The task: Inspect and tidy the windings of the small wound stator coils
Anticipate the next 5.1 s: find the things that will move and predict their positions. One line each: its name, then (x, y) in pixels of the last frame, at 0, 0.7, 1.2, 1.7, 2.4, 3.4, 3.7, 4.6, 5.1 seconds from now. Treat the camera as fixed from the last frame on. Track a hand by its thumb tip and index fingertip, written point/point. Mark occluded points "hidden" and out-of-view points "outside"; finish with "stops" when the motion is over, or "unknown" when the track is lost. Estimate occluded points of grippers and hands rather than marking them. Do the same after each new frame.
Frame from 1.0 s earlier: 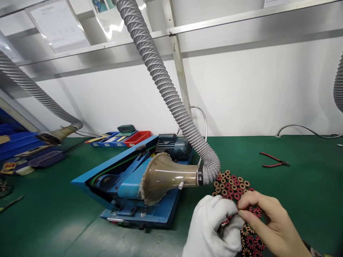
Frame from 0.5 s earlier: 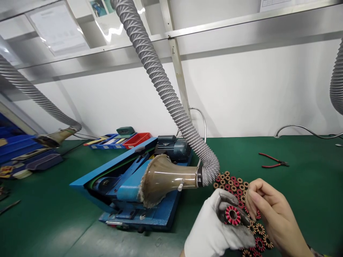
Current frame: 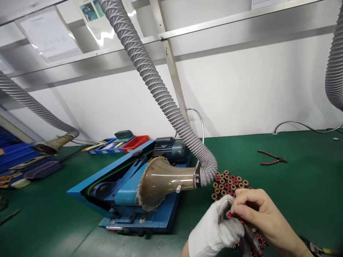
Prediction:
red-wound stator coil: (234, 216) (239, 218) (228, 214) (225, 216) (219, 216) (218, 218) (218, 217) (220, 214) (218, 214)
left hand: (254, 221)/(240, 215) (242, 214)/(236, 217) (241, 212)/(240, 218) (237, 214)/(232, 222) (222, 213)/(229, 218) (216, 215)/(227, 219) (221, 214)/(230, 220) (227, 216)/(228, 220) (222, 215)/(227, 221)
right hand: (231, 205)/(229, 220) (236, 206)/(232, 220) (237, 208)/(236, 217) (232, 212)/(233, 219) (236, 208)/(226, 206) (237, 204)/(232, 207) (236, 203)/(233, 215) (234, 207)/(230, 216) (236, 207)/(230, 210)

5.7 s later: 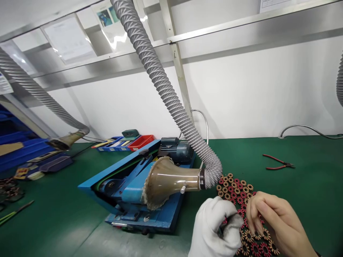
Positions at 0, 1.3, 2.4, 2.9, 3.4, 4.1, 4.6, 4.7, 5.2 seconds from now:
red-wound stator coil: (225, 223) (225, 218) hidden (225, 217) (231, 225) (227, 216) (233, 206) (232, 203) (227, 207)
left hand: (225, 218)/(235, 224) (230, 220)/(235, 228) (229, 218)/(237, 225) (234, 225)/(233, 223) (229, 217)/(237, 224) (241, 222)/(236, 226) (228, 198)/(234, 201) (225, 196)/(230, 196) (223, 203)/(226, 199)
right hand: (249, 202)/(252, 228) (241, 214)/(235, 220) (239, 200)/(252, 227) (239, 214)/(235, 220) (246, 197)/(255, 225) (259, 198)/(255, 211) (233, 208)/(232, 197) (230, 208)/(230, 194) (232, 212)/(227, 198)

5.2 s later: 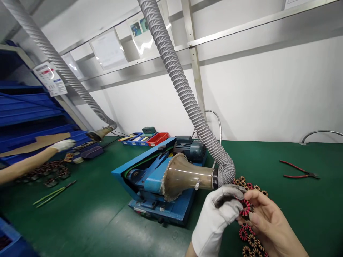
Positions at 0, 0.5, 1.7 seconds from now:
red-wound stator coil: (245, 208) (246, 205) (256, 209)
left hand: (241, 203)/(243, 200) (227, 197)/(226, 193) (254, 216)/(254, 212)
right hand: (251, 213)/(244, 199) (251, 206)/(246, 199) (264, 211)/(250, 200)

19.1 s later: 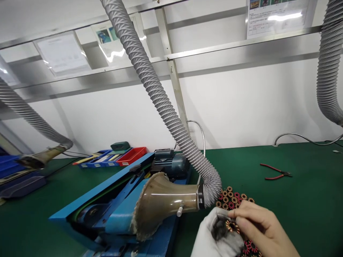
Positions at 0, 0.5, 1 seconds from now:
right hand: (237, 216)/(230, 213) (249, 201)/(240, 206) (254, 194)/(253, 211)

